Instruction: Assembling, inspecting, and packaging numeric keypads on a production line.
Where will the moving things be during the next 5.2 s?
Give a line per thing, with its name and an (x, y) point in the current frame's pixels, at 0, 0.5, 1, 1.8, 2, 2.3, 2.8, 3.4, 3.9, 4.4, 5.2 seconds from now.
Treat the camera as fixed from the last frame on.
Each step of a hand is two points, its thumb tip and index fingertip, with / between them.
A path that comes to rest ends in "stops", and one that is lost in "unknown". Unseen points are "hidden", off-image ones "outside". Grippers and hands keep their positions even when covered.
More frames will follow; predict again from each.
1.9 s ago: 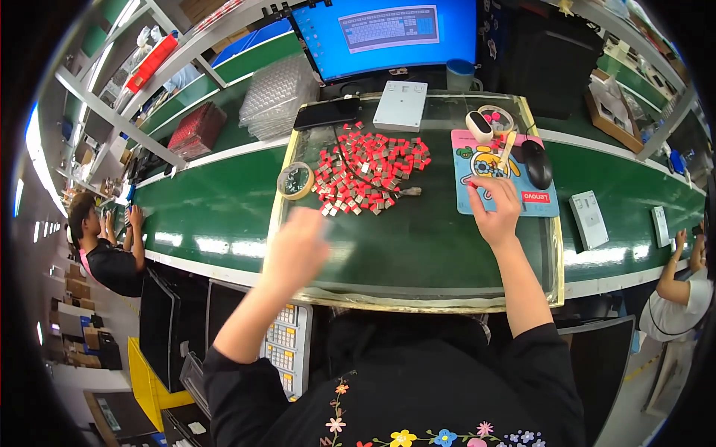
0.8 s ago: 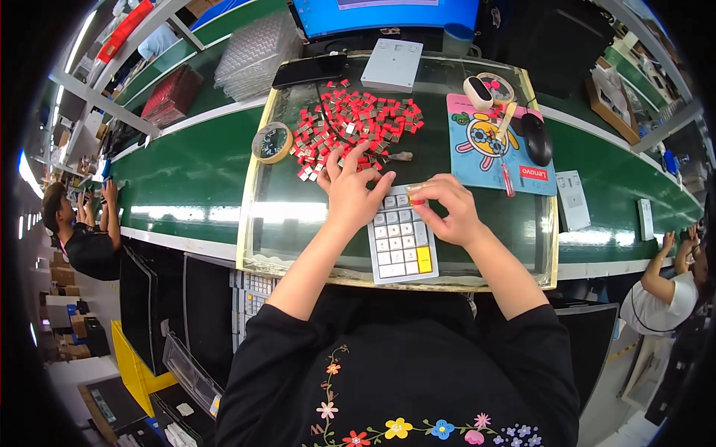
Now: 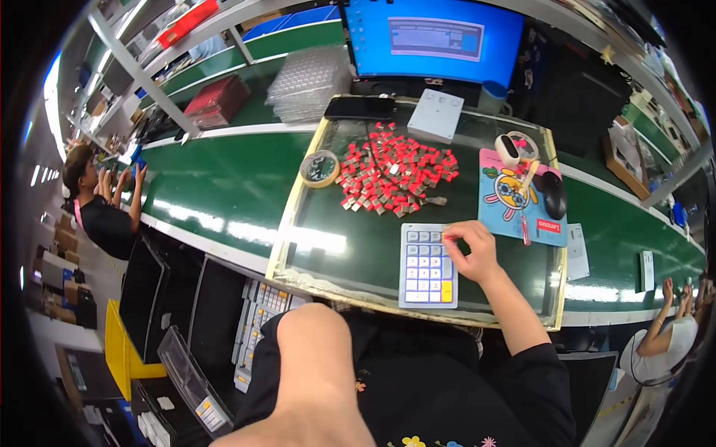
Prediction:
small red USB dongle: (450, 237) (447, 238) (444, 239) (441, 242) (444, 239) (442, 237) (451, 228) (456, 219) stops
left hand: outside outside outside outside (410, 317)/(409, 317) (424, 304)/(431, 284) (431, 307)/(437, 284) stops

